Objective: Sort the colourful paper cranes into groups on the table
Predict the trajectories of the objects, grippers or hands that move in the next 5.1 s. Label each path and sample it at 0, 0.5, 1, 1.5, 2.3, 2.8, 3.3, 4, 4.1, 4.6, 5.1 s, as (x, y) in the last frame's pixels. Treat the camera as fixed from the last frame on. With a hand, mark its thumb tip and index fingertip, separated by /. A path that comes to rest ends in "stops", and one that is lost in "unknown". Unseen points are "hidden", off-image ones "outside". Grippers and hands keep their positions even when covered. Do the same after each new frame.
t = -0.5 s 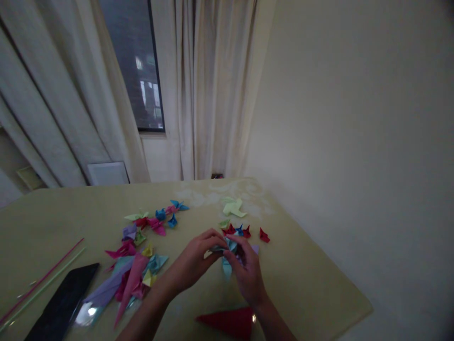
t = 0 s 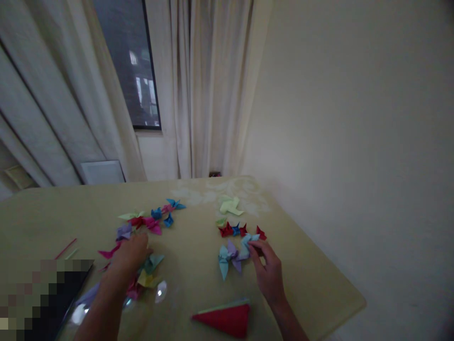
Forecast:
light blue paper crane: (247, 246) (237, 272) (236, 266) stops
small yellow origami: (153, 241) (160, 236) (179, 228) (235, 228) (252, 229) stops
magenta paper crane: (153, 225) (153, 225) (153, 225) (153, 225) (164, 226) (198, 235) (253, 244) (256, 249) stops
small red origami: hidden hidden hidden hidden hidden hidden hidden (159, 233) (166, 229) (207, 249) (214, 234)
right hand: (252, 246)/(249, 244) (242, 266)/(238, 254) (223, 254)/(221, 245) (239, 234)/(240, 235) (259, 234)/(259, 235) (237, 241)/(235, 238) (257, 246)/(255, 244) (265, 253)/(263, 249) (255, 255)/(254, 250) (209, 248)/(209, 244) (227, 229)/(225, 227)

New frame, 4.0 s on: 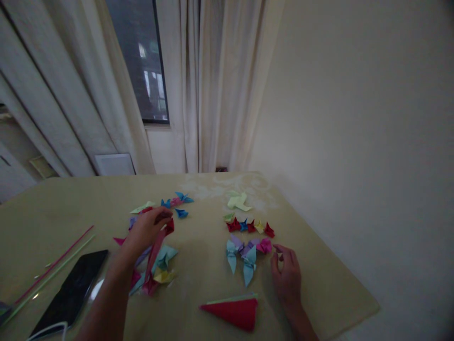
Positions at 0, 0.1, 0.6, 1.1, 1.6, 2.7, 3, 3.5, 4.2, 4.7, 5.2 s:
small red origami: (169, 225) (176, 221) (215, 243) (222, 229) stops
pink paper plane: (156, 248) (156, 248) (156, 248) (158, 245) (182, 231) (232, 300) (223, 300) hidden hidden hidden hidden
purple paper plane: (135, 251) (135, 251) (135, 251) hidden hidden (152, 251) (162, 236) (205, 265) (225, 309) (252, 317) (252, 317)
light blue paper plane: hidden hidden hidden hidden (148, 272) (148, 272) (148, 272) (154, 268) (160, 263) (221, 299) (225, 305)
left hand: (169, 219)/(172, 217) (174, 216)/(176, 213) (217, 238)/(218, 235) (154, 243)/(154, 241) (184, 224)/(183, 229) (153, 251)/(151, 246) (162, 239)/(157, 238) (210, 240)/(217, 243) (169, 253)/(172, 245) (231, 269)/(224, 265) (164, 281)/(160, 263)
right hand: (273, 251)/(272, 247) (264, 253)/(262, 247) (218, 243)/(218, 239) (235, 225)/(233, 222) (205, 243)/(208, 229) (257, 299)/(244, 306) (245, 295)/(232, 303) (220, 270)/(212, 257) (241, 298)/(246, 307) (236, 296)/(237, 273) (247, 300)/(234, 297)

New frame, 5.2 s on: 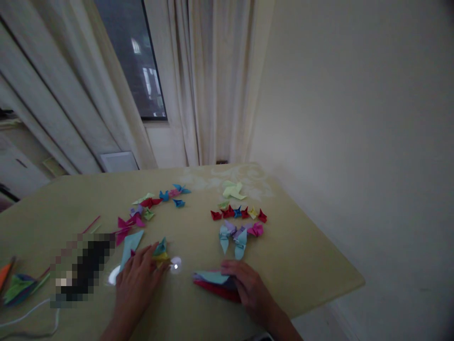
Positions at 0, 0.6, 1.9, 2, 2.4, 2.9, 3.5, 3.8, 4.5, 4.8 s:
light blue paper plane: (215, 278) (207, 271) (216, 271) stops
small teal origami: (161, 247) (167, 241) (237, 202) stops
small yellow origami: (162, 258) (162, 258) (194, 252) (210, 228) (216, 208) stops
small pink origami: (150, 267) (150, 267) (150, 267) (154, 267) (175, 266) (214, 217) (228, 217) stops
small magenta origami: (108, 268) (108, 268) (108, 268) (108, 268) (108, 268) (150, 258) (183, 249) (186, 249) (225, 228) (234, 223)
light blue paper plane: (131, 245) (131, 245) (131, 245) (131, 245) (131, 245) (131, 245) (131, 245) (131, 245) (145, 246) (148, 244)
left hand: (163, 260)/(160, 246) (167, 254)/(167, 251) (183, 265)/(184, 252) (169, 266)/(166, 253) (176, 263)/(178, 265) (130, 264)/(132, 254) (180, 248)/(181, 248) (185, 250)/(187, 248) (135, 268)/(146, 254) (138, 260)/(145, 248)
right hand: (236, 274)/(223, 272) (222, 274)/(211, 266) (198, 247)/(197, 248) (210, 228)/(208, 227) (204, 242)/(203, 231) (217, 219)/(214, 220) (184, 260)/(182, 247) (190, 253)/(186, 253) (246, 225)/(243, 220) (240, 256)/(234, 251)

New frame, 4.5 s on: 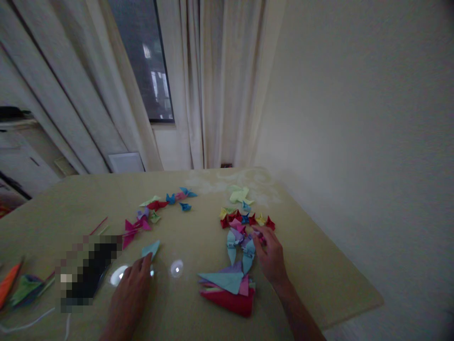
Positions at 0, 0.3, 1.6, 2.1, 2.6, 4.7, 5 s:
pink paper plane: (244, 286) (244, 286) hidden (246, 280) (248, 283) hidden (211, 309)
small magenta origami: (232, 235) (241, 230) stops
light blue paper plane: (150, 251) (154, 249) (233, 283) (235, 275) (237, 281) (224, 295) (220, 296)
red paper plane: (231, 302) (231, 302) (235, 302) (235, 296) (235, 300) (228, 306) (216, 304)
left hand: (140, 273)/(151, 259) (143, 265)/(150, 253) (222, 301)/(225, 271) (225, 294)/(226, 266) (231, 303)/(231, 270) (227, 313)/(235, 280) (206, 242)/(211, 236)
right hand: (254, 234)/(251, 227) (249, 266)/(243, 260) (244, 280)/(248, 282) (246, 288)/(247, 271) (253, 287)/(250, 270) (223, 304)/(222, 298) (233, 307)/(232, 308)

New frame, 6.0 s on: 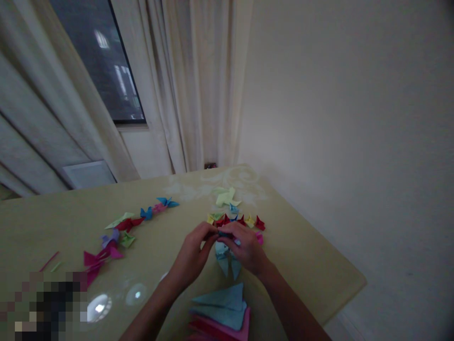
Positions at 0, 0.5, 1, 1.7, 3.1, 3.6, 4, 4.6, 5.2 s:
light blue paper crane: (235, 265) (235, 265) (235, 265) (235, 258) (223, 270) stops
magenta paper crane: (258, 239) (258, 239) (248, 249) (248, 249) (238, 261) stops
small blue origami: (224, 235) (238, 211) stops
blue paper crane: (167, 203) (167, 203) (167, 203) (167, 203) (179, 222) (190, 222) (194, 250) stops
pink paper crane: (159, 208) (159, 208) (159, 208) (159, 208) hidden hidden (165, 229) (198, 225) (233, 230)
light blue paper crane: (222, 257) (219, 261) (217, 264) (218, 264) (205, 265) stops
purple paper crane: (245, 239) (245, 239) (241, 242) (240, 243) (227, 253) stops
left hand: (218, 234)/(221, 236) (229, 260)/(235, 244) (227, 263)/(225, 246) (229, 267)/(231, 240) (173, 219)/(173, 218) (182, 220)/(181, 226) (167, 230)/(171, 227) (197, 228)/(197, 223) (154, 230)/(154, 221)
right hand: (220, 237)/(216, 229) (250, 215)/(249, 221) (236, 226)/(237, 237) (238, 222)/(233, 224) (234, 220)/(231, 227) (231, 224)/(228, 230) (233, 222)/(230, 229) (228, 232)/(226, 226) (241, 232)/(236, 231)

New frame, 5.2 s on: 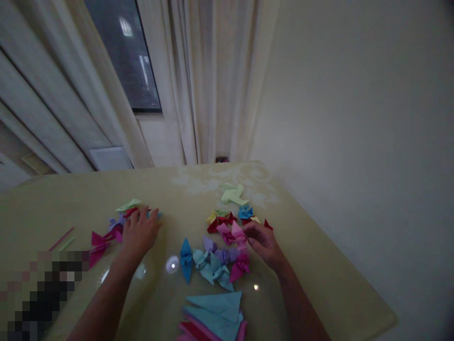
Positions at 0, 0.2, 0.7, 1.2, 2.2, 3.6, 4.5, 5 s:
pink paper crane: (238, 234) (233, 246) (233, 246) (233, 246) (233, 246) (233, 246) (233, 246) hidden
blue paper crane: (156, 215) (158, 220) (209, 229) (236, 231) (248, 246) (248, 246) (248, 246) hidden
small green origami: (132, 225) (132, 225) (132, 225) (132, 225) (225, 245) (235, 223) stops
purple paper crane: (116, 223) (116, 223) (116, 223) (116, 223) (116, 223) (226, 243) (220, 240) hidden
magenta paper crane: (117, 234) (117, 234) (117, 234) (117, 234) (117, 234) (117, 234) (182, 224) (223, 245)
left hand: (159, 220)/(160, 211) (153, 226)/(155, 221) (213, 234)/(213, 223) (201, 229)/(200, 215) (218, 245)/(223, 246) (217, 243)/(225, 241) (186, 229)/(187, 227) (214, 247)/(223, 223)
right hand: (246, 236)/(241, 234) (247, 235)/(238, 235) (230, 242)/(229, 230) (244, 232)/(240, 234) (229, 248)/(227, 240) (230, 246)/(228, 235) (235, 239)/(230, 232) (230, 247)/(229, 246)

